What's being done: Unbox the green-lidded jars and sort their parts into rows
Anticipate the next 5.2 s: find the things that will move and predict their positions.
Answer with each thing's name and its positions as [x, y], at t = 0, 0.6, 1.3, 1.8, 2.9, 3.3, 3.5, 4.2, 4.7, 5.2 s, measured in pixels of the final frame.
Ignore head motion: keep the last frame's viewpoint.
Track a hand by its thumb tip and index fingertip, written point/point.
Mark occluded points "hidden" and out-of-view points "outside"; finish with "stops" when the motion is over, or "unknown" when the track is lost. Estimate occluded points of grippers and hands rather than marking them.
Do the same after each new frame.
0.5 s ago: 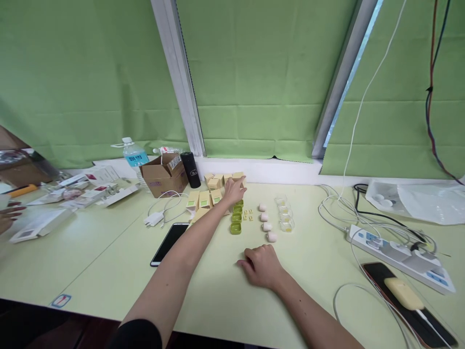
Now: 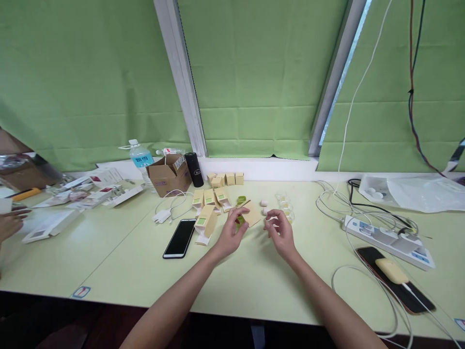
small yellow carton with green label: [249, 215] [250, 220] [249, 227] [251, 232] [255, 228] [257, 229] [256, 229] [253, 230] [253, 228] [258, 224]
left hand: [247, 221]/[248, 210] [245, 221]/[244, 211] [246, 233]/[249, 216] [244, 239]/[250, 224] [237, 225]/[248, 223] [238, 224]/[240, 230] [243, 226]/[246, 226] [242, 228]/[247, 222] [242, 226]/[244, 230] [228, 211]/[227, 215]
right hand: [265, 222]/[266, 217] [256, 225]/[250, 221] [250, 237]/[248, 226] [249, 241]/[249, 225] [246, 237]/[259, 224] [247, 236]/[261, 222] [247, 236]/[260, 219] [249, 241]/[252, 221] [250, 240]/[252, 223] [253, 234]/[259, 220]

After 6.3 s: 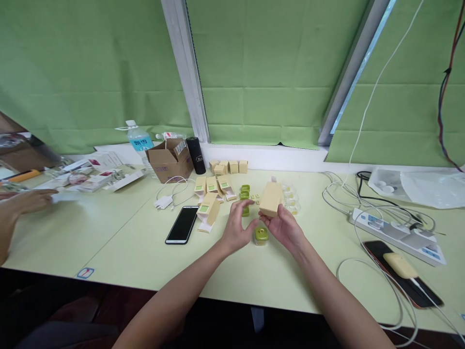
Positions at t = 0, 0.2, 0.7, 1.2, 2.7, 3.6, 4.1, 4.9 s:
small yellow carton with green label: [271, 199] [261, 206] [272, 200] [271, 201] [267, 202] [276, 198] [274, 199] [273, 201]
left hand: [258, 220]/[254, 203] [266, 222]/[254, 195] [263, 219]/[263, 194] [258, 215]/[259, 201] [261, 216]/[256, 205] [258, 222]/[264, 208] [260, 223]/[262, 215] [259, 216]/[255, 213]
right hand: [279, 203]/[264, 203] [271, 210]/[261, 203] [270, 210]/[263, 199] [271, 210]/[266, 200] [271, 206]/[270, 203] [276, 203]/[266, 198] [273, 204]/[267, 201] [271, 205]/[270, 202]

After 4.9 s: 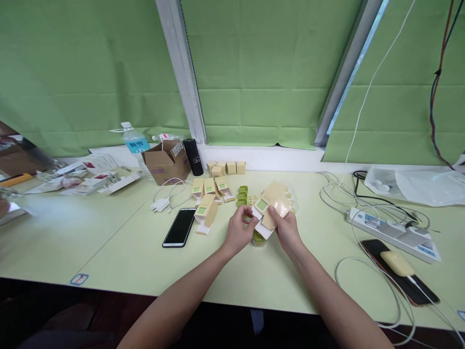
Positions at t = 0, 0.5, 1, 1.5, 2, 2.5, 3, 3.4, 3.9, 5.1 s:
small yellow carton with green label: [271, 202] [265, 206] [247, 198] [217, 205] stops
green jar lid: [259, 238] [259, 238] [259, 238] [259, 238] [259, 238] [259, 238] [259, 225] [257, 227] [257, 228] [239, 202]
clear plastic jar body: [259, 243] [259, 243] [259, 243] [259, 243] [259, 243] [259, 243] [258, 233] hidden hidden [257, 229]
left hand: [257, 217]/[253, 214] [257, 213]/[250, 221] [236, 202]/[233, 211] [210, 210]/[204, 215] [207, 207]/[201, 212] [253, 237]/[250, 226] [260, 236]/[257, 228] [261, 235]/[259, 226] [261, 236]/[256, 230] [244, 208]/[237, 196]
right hand: [269, 206]/[268, 202] [264, 211]/[261, 209] [270, 207]/[266, 209] [275, 204]/[270, 207] [273, 204]/[270, 208] [276, 203]/[273, 207] [270, 208]/[268, 210] [260, 223]/[256, 226] [261, 222]/[256, 226] [263, 226]/[261, 224]

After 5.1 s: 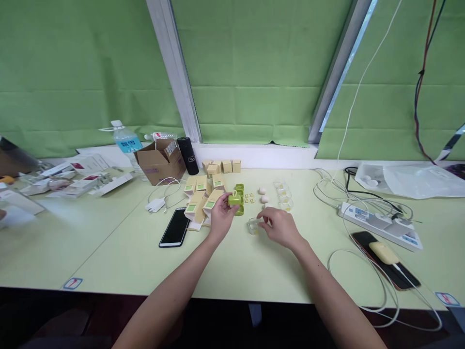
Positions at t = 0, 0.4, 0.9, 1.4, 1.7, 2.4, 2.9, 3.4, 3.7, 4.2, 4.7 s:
green jar lid: [235, 200] [236, 199] [236, 200] [237, 200] [240, 203] [241, 212] [242, 209] [243, 209] [244, 209] [243, 204] [239, 201]
clear plastic jar body: [254, 226] [266, 204] [269, 181] [272, 184] stops
pale pink egg-shaped insert: hidden hidden hidden hidden hidden [246, 215] [247, 212] [246, 213] [249, 209] [261, 200] [261, 213]
left hand: [240, 205]/[233, 194] [241, 206]/[233, 195] [241, 207]/[233, 196] [242, 207]/[236, 197] [245, 209]/[238, 198] [246, 210]/[243, 215] [245, 214]/[246, 203] [240, 212]/[246, 205] [248, 215]/[248, 202] [243, 212]/[241, 198] [242, 209]/[237, 196]
right hand: [259, 222]/[257, 221] [275, 203]/[268, 206] [276, 183]/[272, 187] [278, 184]/[273, 184] [268, 191]/[264, 187] [251, 216]/[243, 210] [250, 216]/[244, 204] [248, 217]/[243, 208] [252, 214]/[247, 204] [261, 205]/[261, 196] [265, 216]/[261, 212]

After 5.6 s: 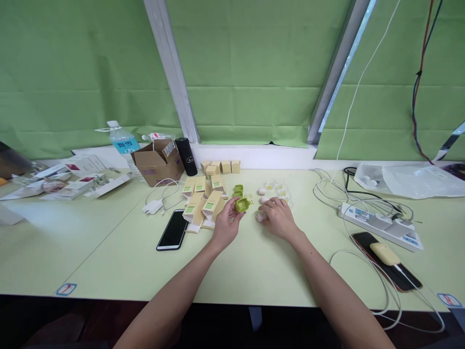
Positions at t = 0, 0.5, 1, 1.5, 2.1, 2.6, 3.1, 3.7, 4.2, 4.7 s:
green jar lid: [242, 205] [243, 206] [249, 214] [252, 210] [248, 211] [248, 212] [251, 209] [249, 210] [247, 212] [234, 200]
small yellow plastic clip: hidden hidden hidden [245, 208] [243, 211] [242, 213] hidden hidden [251, 211] [259, 201]
left hand: [243, 212]/[240, 199] [244, 213]/[241, 200] [247, 222]/[248, 205] [243, 215]/[246, 207] [241, 213]/[245, 212] [240, 214]/[246, 217] [249, 218]/[249, 202] [250, 217]/[251, 204] [251, 217]/[251, 203] [238, 206]/[233, 195]
right hand: [267, 219]/[260, 213] [263, 210]/[259, 205] [258, 217]/[248, 212] [252, 212]/[248, 213] [253, 213]/[247, 212] [248, 218]/[246, 215] [250, 214]/[248, 208] [252, 214]/[246, 210] [253, 214]/[247, 214] [264, 201]/[261, 203]

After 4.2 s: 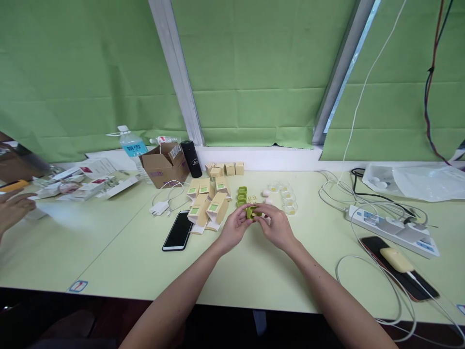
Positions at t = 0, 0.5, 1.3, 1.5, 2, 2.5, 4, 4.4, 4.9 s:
green jar lid: [251, 213] [238, 202] [236, 204] [233, 201] [229, 206] [231, 201] [242, 223] stops
small yellow plastic clip: [254, 212] [263, 202] [254, 203] stops
left hand: [254, 219]/[255, 205] [241, 208]/[236, 196] [240, 210]/[232, 199] [235, 208]/[228, 198] [228, 212]/[226, 206] [230, 206]/[232, 198] [235, 227]/[241, 218] [222, 206]/[226, 202] [227, 191]/[228, 186]
right hand: [257, 216]/[250, 215] [268, 203]/[265, 205] [259, 206]/[256, 209] [270, 207]/[266, 211] [269, 215]/[264, 217] [271, 215]/[265, 217] [290, 212]/[284, 212] [291, 208]/[290, 212] [286, 208]/[287, 213]

